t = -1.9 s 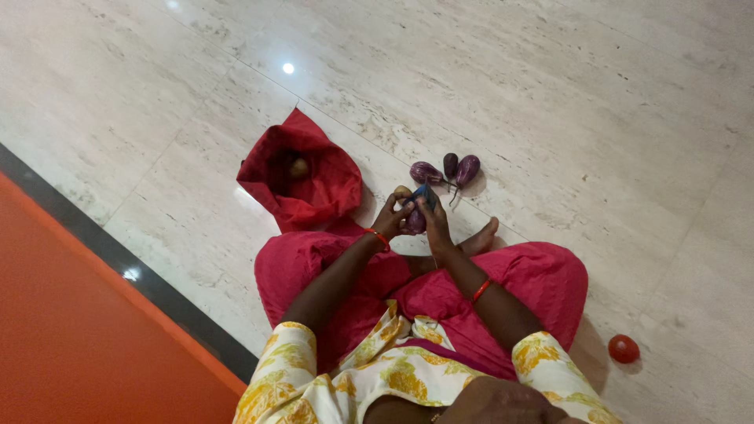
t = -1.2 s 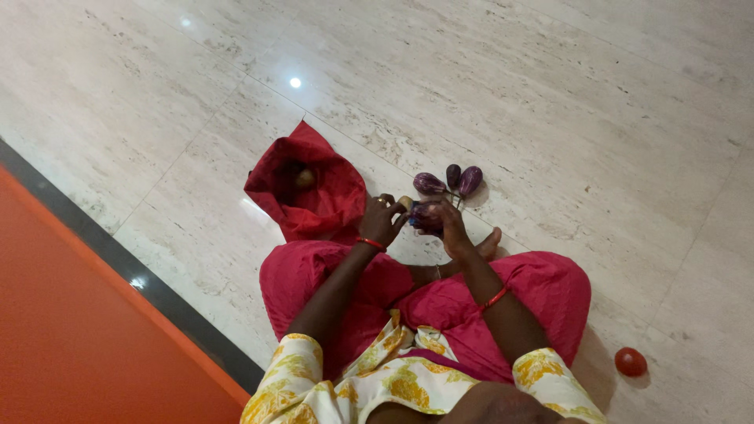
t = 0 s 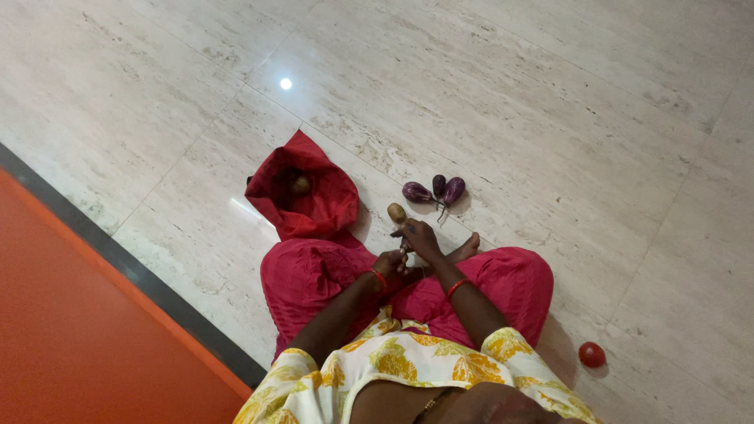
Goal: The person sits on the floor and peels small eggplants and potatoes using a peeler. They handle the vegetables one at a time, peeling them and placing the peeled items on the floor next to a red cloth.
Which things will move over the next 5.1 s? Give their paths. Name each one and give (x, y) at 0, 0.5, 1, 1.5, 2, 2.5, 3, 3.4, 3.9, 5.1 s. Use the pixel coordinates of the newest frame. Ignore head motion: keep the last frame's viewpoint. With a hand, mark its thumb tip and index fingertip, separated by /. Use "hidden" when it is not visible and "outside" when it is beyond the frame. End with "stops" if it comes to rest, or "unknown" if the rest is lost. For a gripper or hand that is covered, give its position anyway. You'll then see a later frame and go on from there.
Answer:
purple striped eggplant: (413, 239) (421, 243) (429, 254) (431, 250) (420, 246) (424, 244) (418, 235) (413, 228) (418, 224) hidden
small blue scrubbing cloth: (402, 227) (425, 225) (434, 237) (435, 232) (415, 231) (435, 228) (421, 222) (410, 216) (412, 211) (400, 219)
left hand: (406, 245)/(406, 255) (403, 248)/(402, 259) (412, 250)/(410, 263) (414, 247)/(413, 258) (402, 243)/(405, 256) (404, 246)/(405, 255) (398, 230)/(397, 242) (394, 224)/(392, 238) (396, 223)/(399, 236) (395, 214)/(391, 231)
right hand: (403, 228)/(401, 234) (436, 219)/(416, 226) (449, 235)/(433, 235) (449, 229)/(434, 228) (440, 231)/(416, 231) (445, 230)/(458, 226) (392, 227)/(402, 225) (415, 207)/(421, 214) (427, 202)/(412, 207) (393, 219)/(394, 209)

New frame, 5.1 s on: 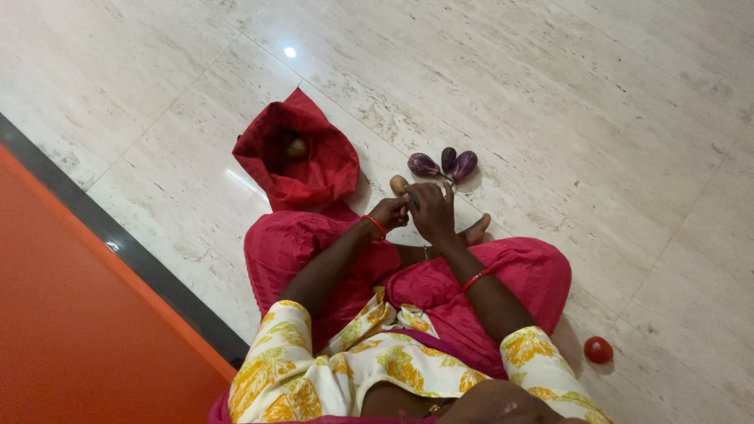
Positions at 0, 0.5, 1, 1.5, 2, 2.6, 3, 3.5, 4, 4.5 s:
purple striped eggplant: hidden (427, 203) (430, 205) (439, 206) (442, 212) (421, 201) (395, 188) stops
small blue scrubbing cloth: (413, 200) (444, 187) (439, 220) (440, 193) (444, 195) (444, 193) (420, 194) (419, 206) (426, 209) (417, 205)
left hand: (406, 195)/(400, 212) (402, 193)/(396, 210) (408, 197)/(405, 215) (419, 207)/(422, 199) (422, 219)/(426, 204) (419, 223)/(424, 197) (388, 181)/(395, 176) (393, 185)/(398, 180) (390, 180)/(395, 177) (394, 186)/(390, 180)
right hand: (406, 199)/(408, 189) (437, 186)/(424, 185) (445, 183)/(420, 195) (458, 182)/(434, 191) (464, 184)/(441, 196) (438, 182)/(424, 185) (423, 200)/(419, 172) (416, 204)/(414, 203) (414, 199)/(419, 214) (419, 213)/(418, 191)

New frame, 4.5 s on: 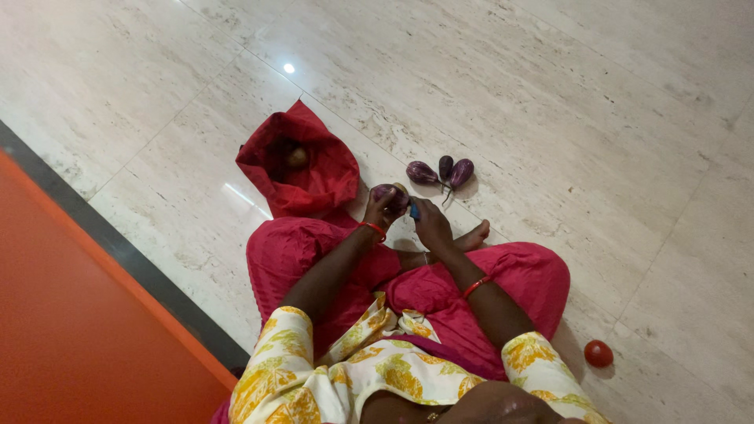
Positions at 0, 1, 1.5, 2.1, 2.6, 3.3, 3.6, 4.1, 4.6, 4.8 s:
purple striped eggplant: (392, 198) (391, 194) (394, 194) (396, 193) (392, 192) (420, 171) (502, 157) (489, 164) stops
small blue scrubbing cloth: (415, 211) (411, 220) (409, 223) (410, 224) (410, 224) (438, 201) (477, 185) (468, 202) (486, 199) (484, 192)
left hand: (392, 192)/(388, 186) (404, 199)/(391, 192) (407, 201)/(390, 187) (398, 188)/(393, 186) (403, 198)/(386, 182) (393, 191)/(392, 187) (396, 194)/(396, 195) (399, 203)/(400, 204) (315, 168)/(311, 160) (304, 167)/(298, 161)
right hand: (417, 219)/(415, 197) (402, 215)/(417, 223) (404, 214)/(406, 222) (403, 213)/(405, 223) (401, 214)/(405, 226) (439, 187)/(432, 191) (488, 170)/(483, 174) (480, 187)/(476, 190) (485, 185)/(495, 194) (476, 189)/(494, 187)

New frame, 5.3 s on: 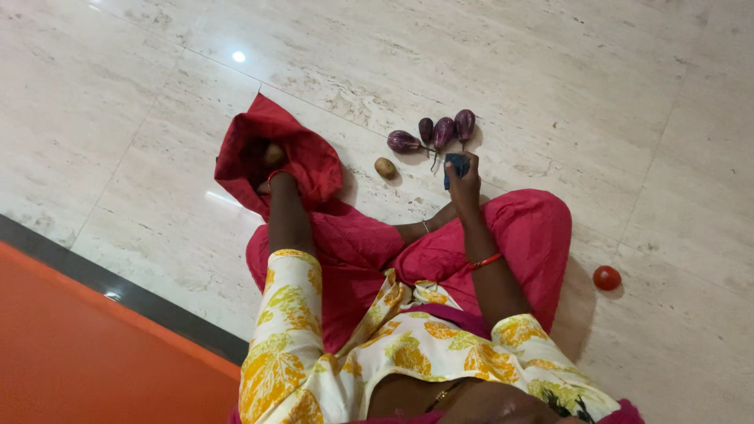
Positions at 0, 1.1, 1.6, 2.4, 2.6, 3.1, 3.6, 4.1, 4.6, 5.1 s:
small blue scrubbing cloth: (456, 168) (383, 181) (353, 208) (367, 193) (361, 202) (367, 210) (360, 198) (365, 207) (364, 200) (362, 206)
large brown potato: hidden (390, 209) (341, 201) (359, 205) (348, 204) (349, 202) (351, 201) (367, 212) (348, 197) (357, 197)
left hand: (285, 160)/(275, 157) (375, 197)/(388, 198) (324, 191)/(349, 188) (336, 191)/(363, 186) (329, 193)/(355, 186) (349, 195)/(376, 193) (331, 191)/(358, 184) (351, 189)/(369, 184) (326, 188)/(346, 180) (356, 192)/(379, 188)
right hand: (447, 164)/(460, 154) (386, 180)/(379, 169) (368, 228)/(345, 212) (371, 203)/(363, 185) (371, 219)/(353, 197) (365, 214)/(362, 200) (367, 209)/(356, 190) (366, 212)/(357, 193) (376, 211)/(361, 185) (369, 217)/(356, 198)

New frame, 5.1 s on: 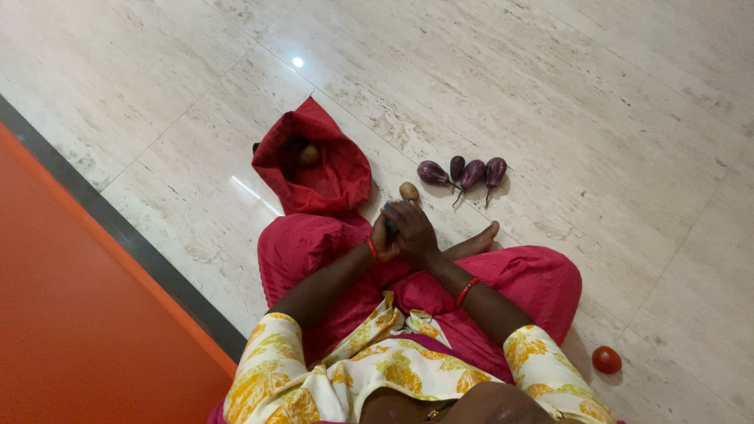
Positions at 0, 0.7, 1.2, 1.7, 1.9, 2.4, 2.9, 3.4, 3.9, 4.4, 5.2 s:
small blue scrubbing cloth: (390, 219) (412, 208) (402, 213) (407, 210) (414, 219) (420, 201) (407, 209) (408, 198) (397, 218) (408, 200) (404, 210)
large brown potato: (384, 210) (397, 213) (398, 218) (400, 224) (398, 205) (406, 209) (403, 216) (400, 211) (403, 215) (406, 219) (408, 224)
left hand: (384, 205)/(407, 207) (385, 202)/(403, 200) (394, 204)/(413, 203) (397, 208)/(407, 203) (381, 199)/(400, 194) (390, 201)/(409, 203) (401, 210)/(402, 202) (392, 204)/(404, 200) (391, 202)/(404, 200) (394, 211)/(412, 211) (400, 211)/(409, 215)
right hand: (393, 231)/(386, 210) (411, 211)/(413, 196) (392, 226)/(395, 201) (401, 210)/(400, 200) (417, 201)/(413, 190) (426, 196)/(413, 194) (403, 216)/(403, 202) (414, 206)/(409, 191) (389, 230)/(399, 202) (414, 204)/(406, 196) (403, 216)/(401, 204)

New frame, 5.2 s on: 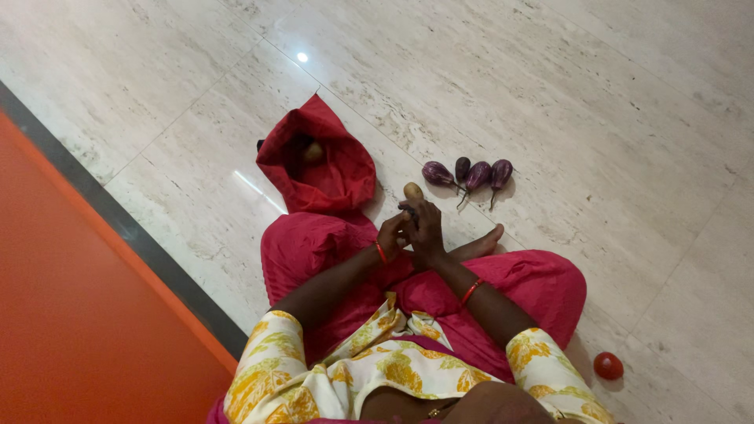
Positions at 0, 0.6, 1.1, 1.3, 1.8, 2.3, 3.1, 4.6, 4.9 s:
small blue scrubbing cloth: (408, 210) (408, 210) (409, 203) (417, 202) (398, 203) (409, 196) (393, 203) (406, 197) (403, 198)
large brown potato: (411, 224) (396, 208) (403, 221) (405, 217) (407, 214) (399, 210) (400, 216) (409, 214) (389, 201)
left hand: (404, 211)/(412, 215) (382, 200)/(397, 197) (398, 207)/(414, 206) (395, 210)/(413, 205) (404, 209)/(409, 205) (387, 201)/(405, 198) (388, 201)/(404, 202) (402, 209)/(402, 198) (369, 192)/(395, 191)
right hand: (406, 215)/(404, 204) (407, 218)/(407, 196) (412, 204)/(406, 193) (419, 199)/(420, 195) (406, 213)/(402, 201) (416, 203)/(411, 190) (399, 218)/(393, 202) (420, 195)/(406, 194) (405, 210)/(404, 190)

